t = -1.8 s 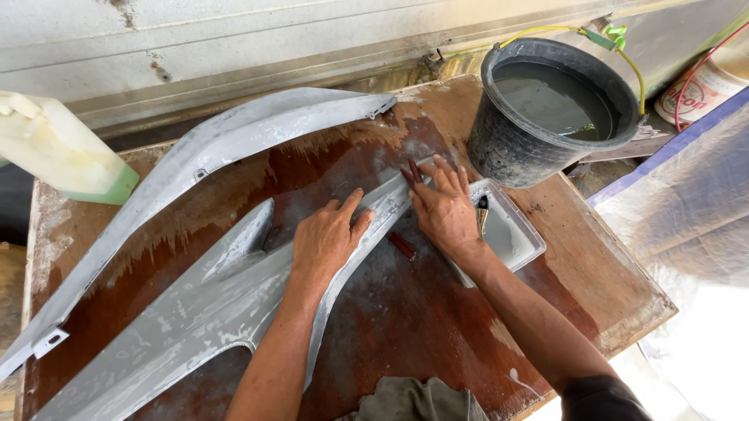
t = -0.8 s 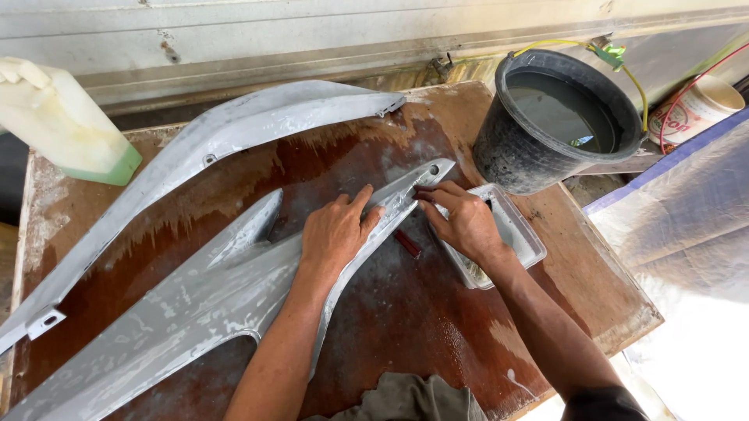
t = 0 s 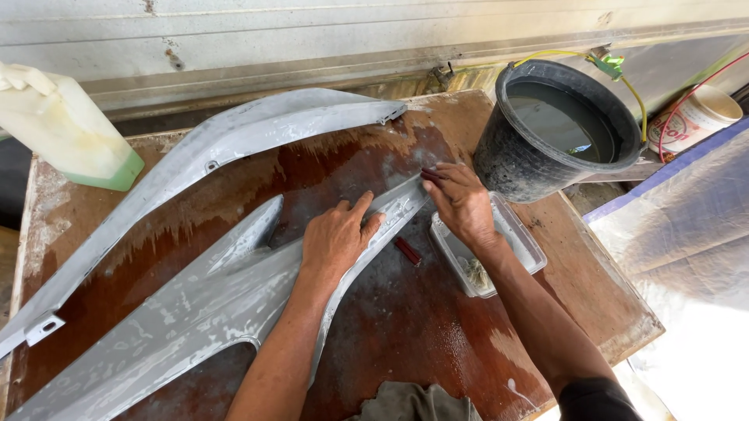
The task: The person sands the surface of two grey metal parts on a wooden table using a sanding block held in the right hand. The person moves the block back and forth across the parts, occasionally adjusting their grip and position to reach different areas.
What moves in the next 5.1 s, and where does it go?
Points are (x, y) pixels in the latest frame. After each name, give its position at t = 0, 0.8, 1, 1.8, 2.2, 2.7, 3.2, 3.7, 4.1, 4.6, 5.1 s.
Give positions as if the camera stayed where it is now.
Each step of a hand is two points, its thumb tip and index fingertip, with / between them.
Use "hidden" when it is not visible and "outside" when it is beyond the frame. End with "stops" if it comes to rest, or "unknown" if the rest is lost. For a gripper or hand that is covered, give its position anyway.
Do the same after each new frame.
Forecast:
small dark red sanding block: (429, 177) (426, 174) (420, 176) (418, 177) (431, 172) (431, 183) (431, 190) (422, 199) (415, 204) (419, 192) (406, 209)
right hand: (420, 183)/(426, 183) (420, 191)/(420, 175) (416, 192)/(416, 178) (414, 191)/(415, 179) (427, 192)/(428, 172) (432, 198)/(430, 177) (429, 208)/(429, 197) (421, 217)/(422, 211) (413, 223)/(413, 207) (402, 222)/(420, 197) (385, 244)/(401, 204)

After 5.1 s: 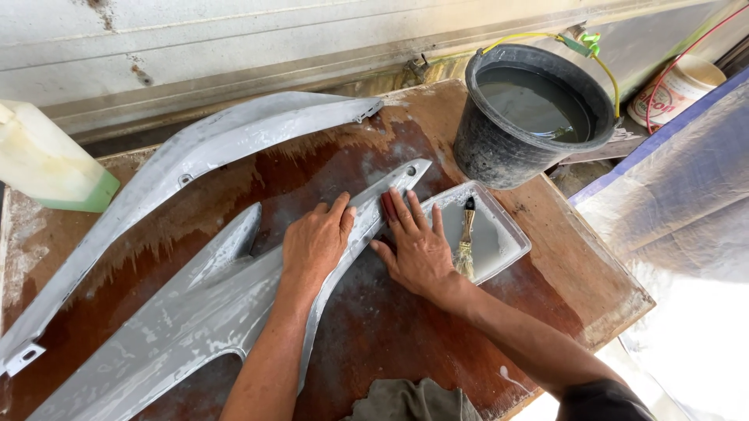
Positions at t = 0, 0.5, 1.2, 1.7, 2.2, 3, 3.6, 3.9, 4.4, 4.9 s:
small dark red sanding block: (389, 206) (392, 197) (393, 194) (383, 201) (388, 196) (386, 194) (397, 174) (397, 170) (393, 176) (431, 162)
right hand: (370, 243)/(384, 201) (374, 229)/(390, 192) (376, 226)/(391, 191) (368, 234)/(381, 196) (372, 228)/(384, 190) (372, 223)/(385, 190) (380, 196)/(395, 171) (383, 192)/(398, 166) (377, 197)/(392, 177) (419, 189)/(427, 157)

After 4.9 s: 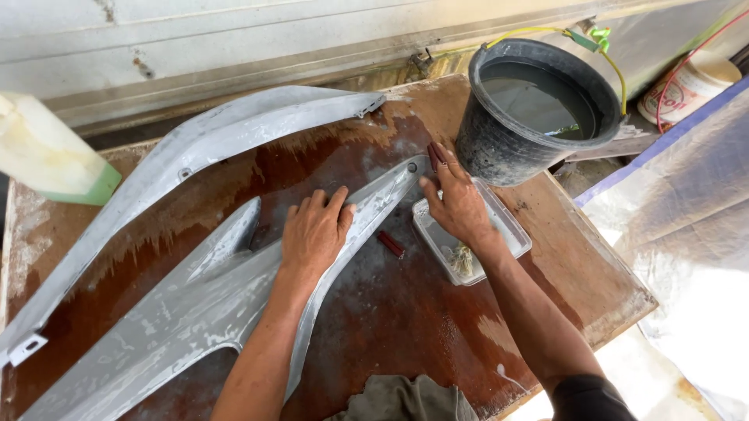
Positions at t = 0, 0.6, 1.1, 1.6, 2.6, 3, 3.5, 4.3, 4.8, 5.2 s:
small dark red sanding block: (435, 156) (431, 159) (430, 159) (441, 172) (415, 190) (348, 207) (350, 205) (341, 210) (368, 185) (372, 180)
wide grey forked fairing panel: (226, 298) (236, 295) (242, 295) (237, 296) (230, 299) (215, 300) stops
left hand: (350, 210)/(342, 191) (391, 188)/(397, 167) (387, 189)/(393, 172) (390, 202)/(391, 188) (370, 227)/(366, 201) (326, 244)/(304, 211) (326, 242)/(303, 214) (322, 240)/(307, 212) stops
right hand: (423, 183)/(431, 150) (418, 193)/(423, 154) (421, 193)/(424, 153) (435, 202)/(440, 180) (409, 221)/(410, 193) (348, 242)/(344, 210) (348, 232)/(345, 202) (344, 226)/(335, 201) (368, 202)/(362, 178) (371, 196)/(365, 175)

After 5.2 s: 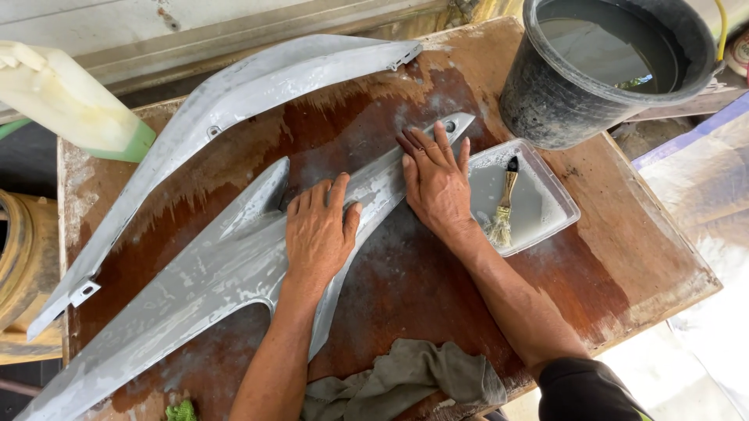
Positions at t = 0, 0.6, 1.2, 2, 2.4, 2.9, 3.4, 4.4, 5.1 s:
small dark red sanding block: (407, 141) (359, 180) (403, 147) (405, 155) (404, 158) (377, 189) (376, 191) (373, 190) (390, 176)
left hand: (357, 205)/(343, 176) (356, 207)/(342, 178) (354, 206)/(342, 177) (359, 208)/(346, 177) (359, 207)/(345, 177) (358, 208)/(347, 179) (358, 207)/(345, 180) (329, 206)/(339, 183) (332, 203)/(338, 183)
right hand: (406, 159)/(400, 136) (361, 197)/(355, 175) (401, 167)/(401, 138) (397, 178)/(398, 146) (400, 183)/(396, 149) (376, 215)/(368, 184) (378, 218)/(368, 185) (372, 217)/(364, 185) (389, 201)/(384, 169)

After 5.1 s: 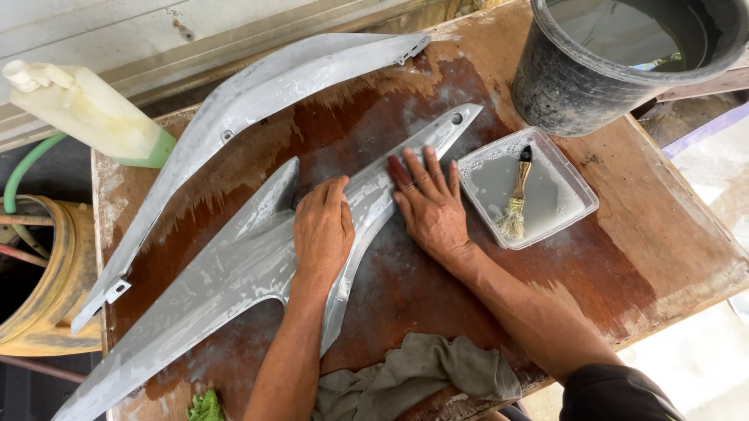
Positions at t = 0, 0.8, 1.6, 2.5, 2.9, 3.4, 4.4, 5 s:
small dark red sanding block: (397, 171) (381, 193) (371, 199) (417, 156) (425, 155) (420, 158) (414, 163) (392, 185)
right hand: (396, 195)/(390, 164) (381, 215)/(372, 185) (375, 221)/(361, 194) (410, 183)/(411, 147) (409, 187)/(421, 147) (401, 192)/(417, 150) (395, 201)/(409, 156) (382, 225)/(385, 178)

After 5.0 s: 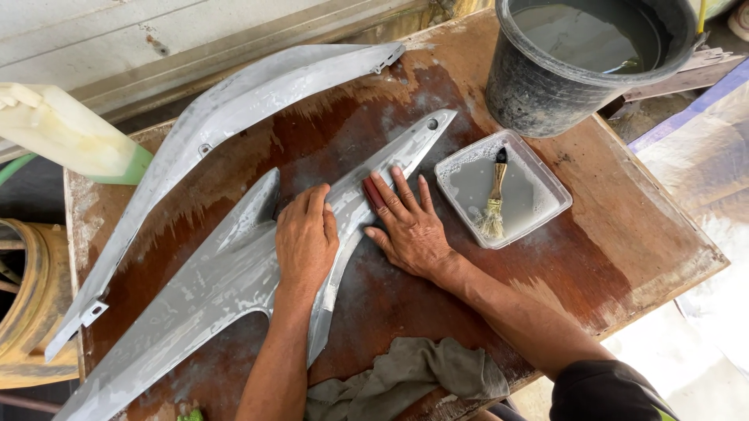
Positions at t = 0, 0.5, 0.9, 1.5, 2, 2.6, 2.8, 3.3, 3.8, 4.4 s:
small dark red sanding block: (372, 192) (395, 174) (386, 181) (360, 208) (386, 173) (379, 178) (362, 196) (379, 174) (369, 181) (348, 192)
wide grey forked fairing panel: (248, 269) (249, 270) (249, 269) (248, 268) (249, 269) (247, 268) (247, 265) (233, 270) stops
left hand: (325, 205)/(327, 188) (325, 207)/(327, 190) (325, 206)/(326, 189) (325, 205)/(327, 188) (326, 205)/(327, 188) (323, 204)/(327, 186) (312, 207)/(319, 180) (280, 191)/(292, 175) stops
right hand: (365, 232)/(365, 185) (378, 212)/(389, 167) (374, 219)/(381, 173) (358, 253)/(354, 204) (375, 212)/(381, 167) (369, 218)/(373, 173) (357, 237)/(356, 193) (367, 209)/(373, 168) (358, 216)/(362, 171) (344, 230)/(339, 187)

